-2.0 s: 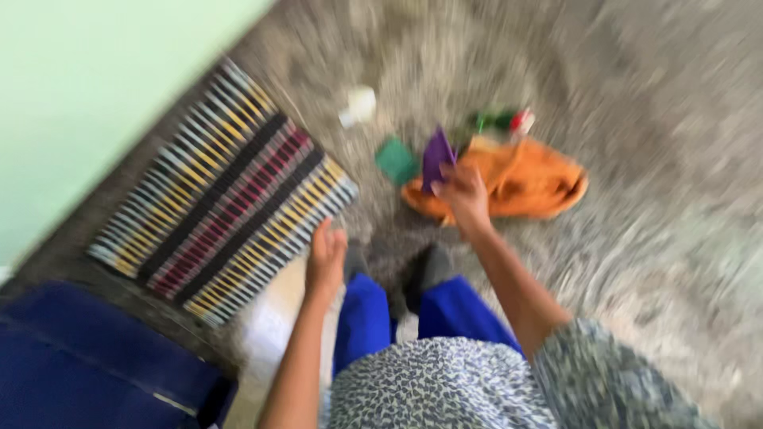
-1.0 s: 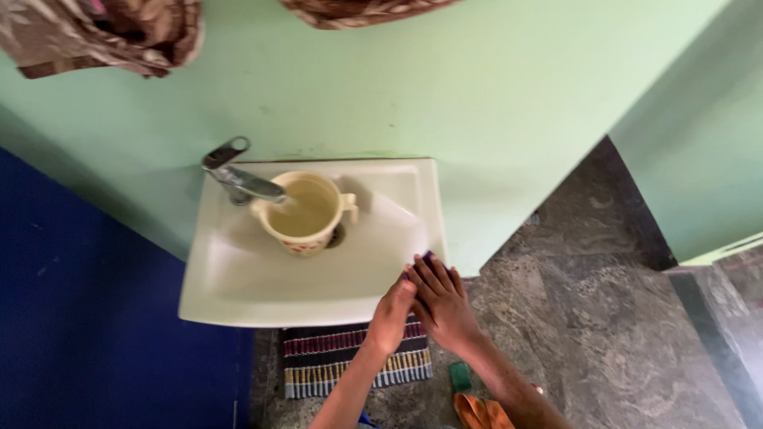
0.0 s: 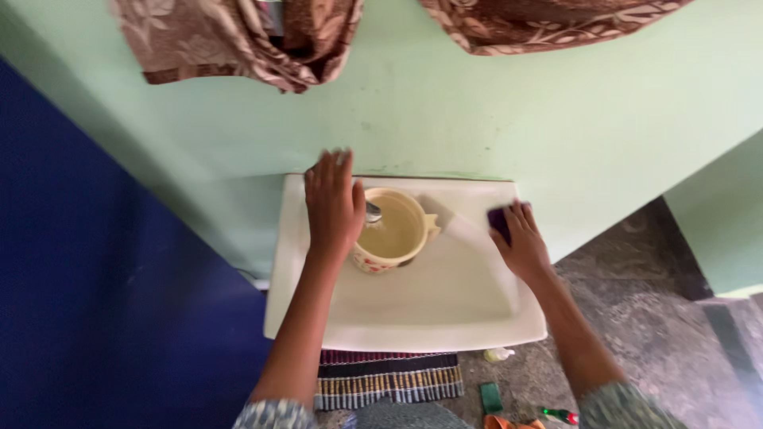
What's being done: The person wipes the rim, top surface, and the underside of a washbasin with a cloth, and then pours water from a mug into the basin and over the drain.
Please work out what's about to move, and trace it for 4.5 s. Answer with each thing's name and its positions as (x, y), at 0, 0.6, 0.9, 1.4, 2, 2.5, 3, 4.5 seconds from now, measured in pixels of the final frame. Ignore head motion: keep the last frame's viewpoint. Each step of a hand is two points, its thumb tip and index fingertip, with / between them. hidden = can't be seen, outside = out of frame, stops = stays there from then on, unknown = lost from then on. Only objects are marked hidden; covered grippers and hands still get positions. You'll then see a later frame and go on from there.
purple cloth: (501, 222) (510, 228) (506, 196) (523, 288) (507, 192) (509, 210) (463, 194) (482, 203)
left hand: (357, 183)/(347, 153) (358, 175)/(352, 184) (356, 172)/(348, 184) (355, 177)/(351, 185) (354, 176)/(350, 182) (353, 295)/(346, 272) (355, 305)/(357, 293) (357, 309)/(353, 310)
right hand: (493, 231)/(508, 208) (500, 238)/(523, 214) (499, 204)/(518, 182) (517, 302)/(537, 276) (498, 204)/(519, 182) (505, 220)/(517, 203) (440, 199)/(452, 178) (469, 219)/(474, 193)

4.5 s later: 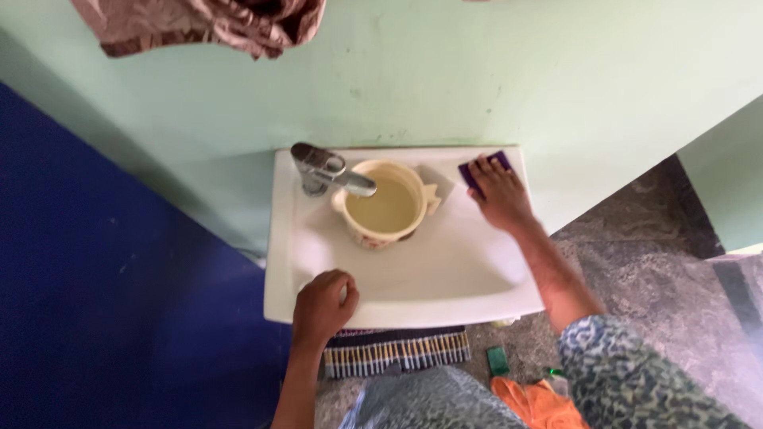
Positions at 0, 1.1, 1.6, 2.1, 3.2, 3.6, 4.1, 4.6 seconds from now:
purple cloth: (483, 170) (365, 288) (336, 296) (364, 294) (290, 208) (281, 154) (282, 211) (273, 302)
left hand: (353, 285)/(349, 285) (302, 284)/(309, 279) (364, 278)/(338, 257) (408, 296)/(386, 270) (307, 208)/(287, 182) (291, 156)/(265, 147) (268, 198)/(285, 210) (266, 288)/(271, 302)
right hand: (469, 188)/(474, 161) (352, 328)/(336, 291) (426, 275)/(414, 264) (443, 274)/(428, 260) (432, 279)/(420, 270) (430, 285)/(420, 273) stops

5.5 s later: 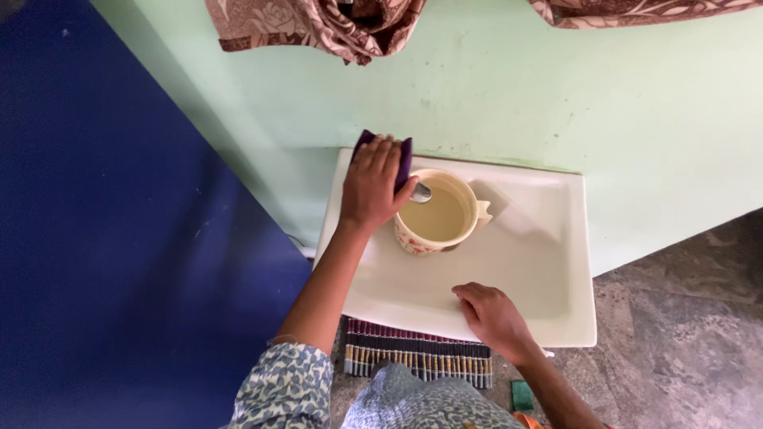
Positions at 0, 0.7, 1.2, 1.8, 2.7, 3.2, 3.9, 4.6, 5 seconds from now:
purple cloth: (386, 158) (417, 185) (367, 202) (363, 180) (367, 190) (432, 268) (586, 288) (544, 322) (515, 311)
left hand: (417, 175)/(396, 143) (429, 202)/(418, 168) (366, 203)/(366, 197) (355, 150)/(366, 155) (370, 189)/(360, 186) (418, 230)/(422, 239) (410, 275)/(408, 269) (407, 281)/(406, 282) (406, 279)/(404, 286)
right hand: (465, 302)/(457, 294) (462, 299)/(456, 292) (465, 300)/(459, 292) (461, 304)/(457, 296) (469, 297)/(461, 290) (425, 318)/(434, 266) (610, 298)/(581, 271) (518, 351)/(532, 300) (489, 337)/(504, 289)

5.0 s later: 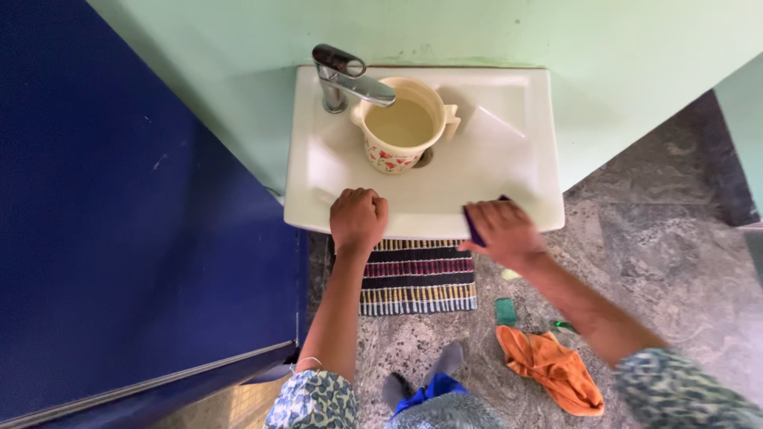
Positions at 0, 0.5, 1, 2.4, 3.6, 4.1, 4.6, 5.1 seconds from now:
purple cloth: (484, 220) (443, 235) (447, 230) (477, 243) (544, 260) (580, 188) (563, 201) (547, 213)
left hand: (375, 198)/(374, 207) (409, 230)/(407, 220) (418, 223)/(413, 219) (414, 237)/(401, 236) (410, 235)/(396, 235) (411, 244)/(401, 240) (417, 245)/(409, 240) (421, 235)/(408, 234)
right hand: (460, 247)/(472, 201) (419, 261)/(435, 220) (427, 255)/(446, 216) (436, 244)/(466, 229) (521, 260)/(562, 243) (566, 213)/(580, 174) (537, 156)/(533, 126) (564, 158)/(555, 138)

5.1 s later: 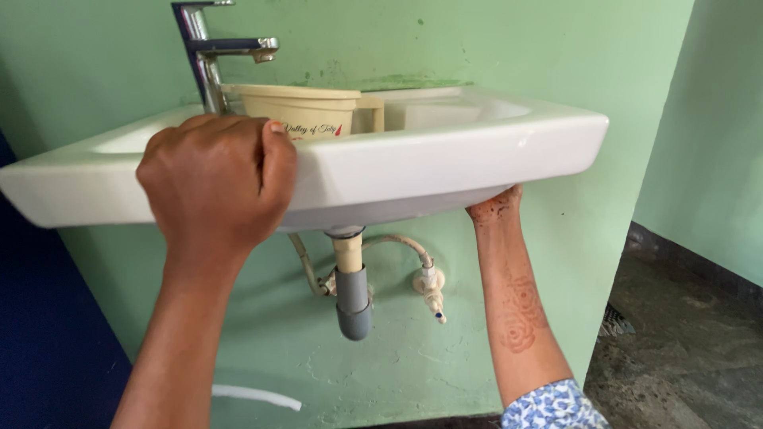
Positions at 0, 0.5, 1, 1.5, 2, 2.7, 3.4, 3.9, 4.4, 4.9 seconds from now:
purple cloth: (523, 173) (514, 203) (505, 206) (496, 208) (483, 205) (463, 200) (379, 211) (334, 210) (314, 212) (195, 226)
left hand: (271, 126)/(260, 162) (246, 124)/(244, 163) (245, 125)/(239, 160) (255, 128)/(246, 163) (248, 136)/(254, 151) (257, 130)/(258, 155) (453, 292)/(430, 215) (417, 246)/(373, 204) (404, 243)/(342, 194) (248, 230)/(167, 222)
right hand: (515, 139)/(491, 121) (554, 201)/(531, 175) (553, 178)/(483, 153) (548, 232)/(508, 180) (519, 185)/(491, 162) (380, 266)/(460, 197) (457, 243)/(437, 232) (424, 129)/(422, 129) (434, 124)/(435, 130) (460, 122)/(453, 124)

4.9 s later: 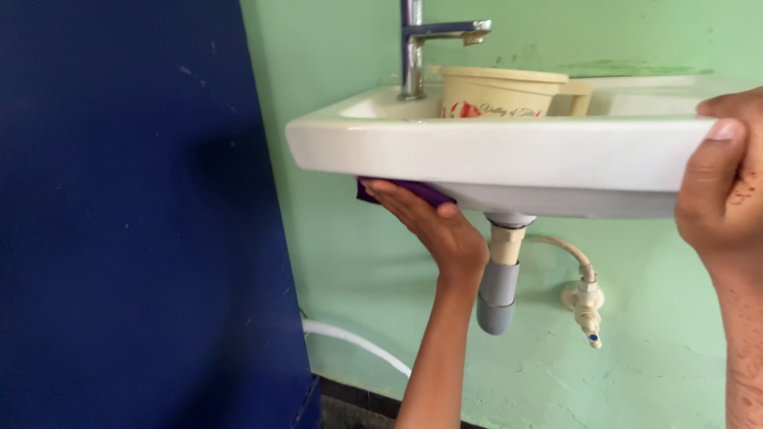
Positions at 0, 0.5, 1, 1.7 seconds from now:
purple cloth: (405, 191) (376, 186) (375, 207) (374, 246)
left hand: (449, 204)/(382, 183) (329, 167)/(339, 146) (372, 153)/(389, 141) (380, 277)/(364, 230)
right hand: (727, 132)/(705, 135) (729, 126)/(700, 127) (720, 146)/(694, 116) (724, 114)/(698, 105)

